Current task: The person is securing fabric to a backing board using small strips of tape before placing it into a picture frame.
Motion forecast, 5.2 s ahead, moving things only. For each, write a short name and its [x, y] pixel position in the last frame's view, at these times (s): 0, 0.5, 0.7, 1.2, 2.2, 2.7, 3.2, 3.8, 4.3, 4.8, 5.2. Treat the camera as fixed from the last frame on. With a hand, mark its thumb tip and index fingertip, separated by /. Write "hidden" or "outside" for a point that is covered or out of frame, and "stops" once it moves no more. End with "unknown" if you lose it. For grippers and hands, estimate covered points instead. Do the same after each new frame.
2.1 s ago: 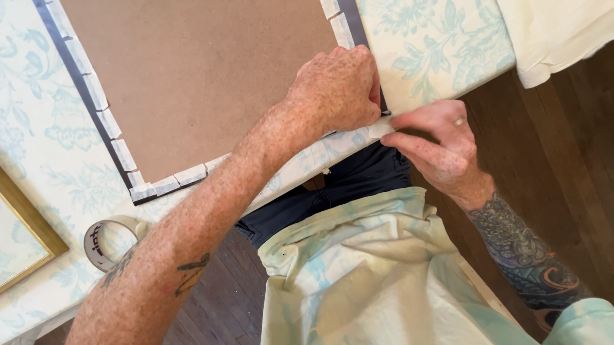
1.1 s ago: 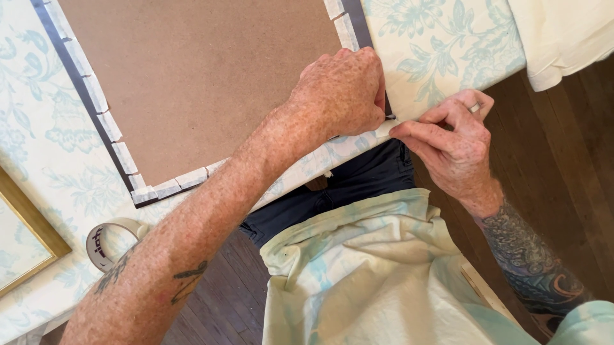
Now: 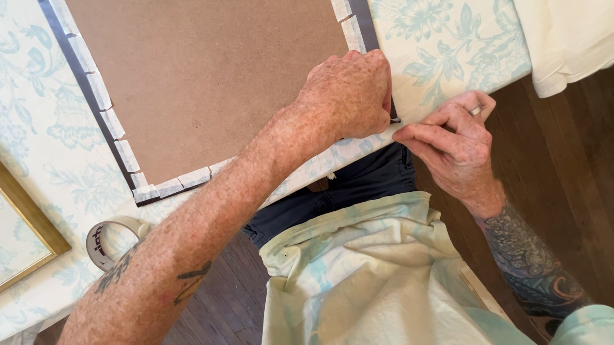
small strip of masking tape: [390, 133] [390, 133] [390, 133] [389, 134] [393, 130] [394, 130] [394, 135] [391, 147] [393, 135] stops
left hand: [378, 116]/[381, 105] [377, 116]/[381, 106] [376, 117]/[381, 112] [378, 118]/[380, 108] [373, 117]/[383, 119] [367, 114]/[380, 119] [374, 114]/[377, 104] [373, 113]/[379, 106] [372, 113]/[379, 113] [375, 119]/[379, 111] [379, 123]/[378, 105]
right hand: [394, 135]/[399, 131] [393, 136]/[399, 133] [395, 134]/[399, 133] [394, 132]/[399, 129] [393, 125]/[412, 99] [398, 128]/[412, 125] [415, 143]/[412, 149] [415, 150]/[414, 155] [395, 139]/[401, 139] [395, 134]/[391, 134] [394, 132]/[390, 132]

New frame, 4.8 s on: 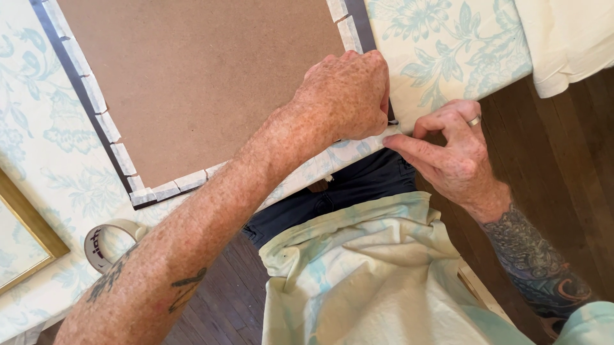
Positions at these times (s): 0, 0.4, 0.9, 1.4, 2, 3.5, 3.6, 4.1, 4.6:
left hand: [373, 120]/[377, 111] [377, 123]/[376, 105] [373, 120]/[377, 111] [374, 117]/[377, 105] [380, 121]/[379, 108] [371, 116]/[383, 126] [388, 131]/[383, 132] [378, 123]/[376, 129] [379, 128]/[375, 126]
right hand: [393, 135]/[388, 135] [391, 133]/[387, 133] [393, 131]/[390, 130] [387, 133]/[410, 117] [390, 122]/[406, 111] [388, 120]/[404, 112] [391, 118]/[405, 114] [394, 122]/[410, 114] [396, 122]/[411, 114]

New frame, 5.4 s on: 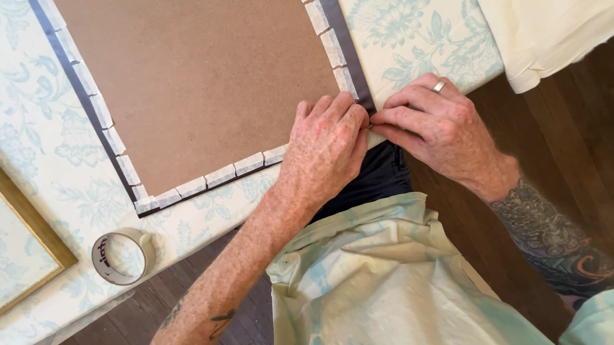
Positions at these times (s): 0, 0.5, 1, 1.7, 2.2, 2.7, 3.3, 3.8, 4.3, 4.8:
left hand: [364, 125]/[358, 129] [361, 130]/[360, 130] [359, 127]/[362, 126] [357, 131]/[365, 124] [364, 125]/[363, 126] [361, 128]/[361, 130] [360, 130]/[360, 130] [362, 128]/[358, 136] [362, 127]/[355, 133] [354, 143]/[356, 145]

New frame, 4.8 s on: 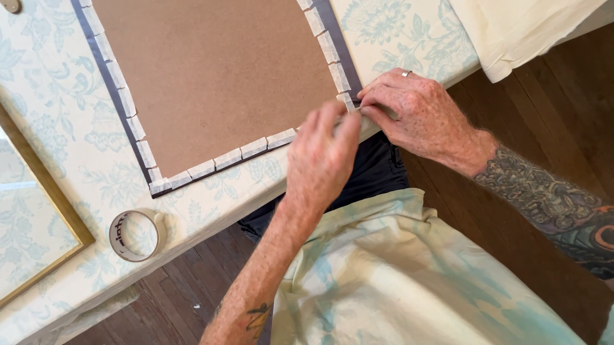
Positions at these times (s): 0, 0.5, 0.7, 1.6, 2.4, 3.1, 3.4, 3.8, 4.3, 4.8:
small strip of masking tape: [357, 109] [354, 109] [353, 105] [349, 101] [357, 99] [363, 102] [363, 102] [364, 99] [368, 98] [369, 92]
left hand: [348, 120]/[349, 121] [376, 140]/[358, 113] [375, 141]/[356, 111] [375, 138]/[354, 108] [374, 134]/[355, 102] [377, 143]/[359, 118] [388, 151]/[361, 114] [381, 142]/[353, 100] [376, 144]/[355, 100] [384, 149]/[359, 100]
right hand: [365, 107]/[364, 104] [366, 104]/[366, 104] [367, 103]/[365, 102] [363, 99]/[366, 101] [364, 107]/[381, 96] [365, 105]/[382, 97] [366, 105]/[383, 95] [365, 106]/[382, 94] [363, 102]/[379, 94] [387, 109]/[383, 94]

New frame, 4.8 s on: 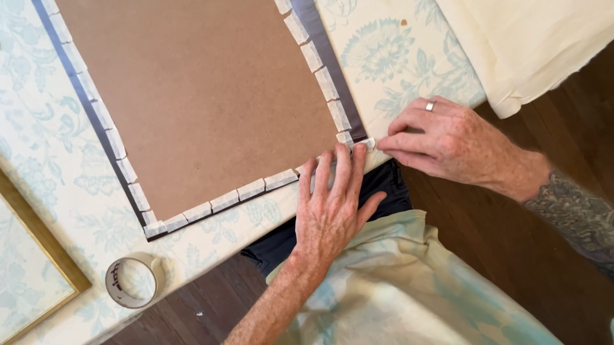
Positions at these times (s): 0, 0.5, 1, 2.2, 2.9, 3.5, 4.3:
roll of masking tape: [133, 281] [133, 281] [133, 281] [133, 281] [133, 281] [133, 281] [159, 284]
small strip of masking tape: [367, 145] [362, 144] [362, 149] [368, 159] [367, 146] stops
left hand: [384, 190]/[357, 145] [378, 184]/[353, 145] [358, 157]/[352, 139] [358, 144]/[352, 143] [361, 134]/[357, 129] [171, 273]/[136, 266] [175, 298]/[139, 286]
right hand: [386, 153]/[383, 138] [374, 148]/[372, 138] [364, 152]/[372, 142] [380, 161]/[382, 149] [369, 150]/[370, 130] [294, 239]/[287, 226] [163, 292]/[148, 285]

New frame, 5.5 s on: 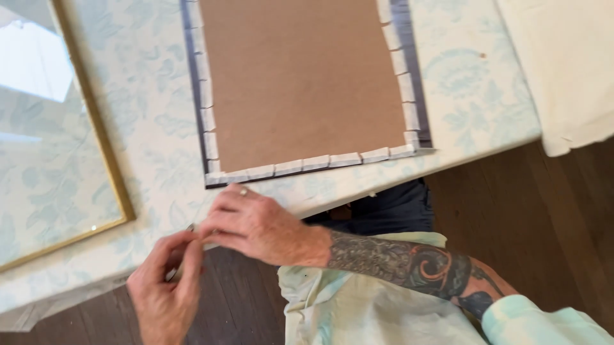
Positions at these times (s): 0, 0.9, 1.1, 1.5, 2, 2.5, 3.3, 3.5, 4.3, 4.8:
roll of masking tape: [182, 251] [168, 216] [173, 212] stops
small strip of masking tape: [197, 233] [446, 163] [465, 155] [441, 147] [427, 145] stops
left hand: [195, 242]/[199, 241] [234, 198]/[201, 180] [359, 181]/[354, 165] [411, 154]/[423, 133] [423, 156]/[430, 133] [425, 150]/[432, 131] [423, 149]/[431, 131] [424, 148]/[431, 129] [421, 150]/[422, 145] [408, 155]/[423, 143]
right hand: [203, 240]/[202, 229] [450, 175]/[450, 161] [472, 158]/[472, 152] [445, 150]/[457, 132] [433, 151]/[445, 145] [433, 148]/[445, 142] [433, 144]/[445, 140] [430, 148]/[444, 130] [425, 151]/[434, 131] [431, 156]/[436, 134]

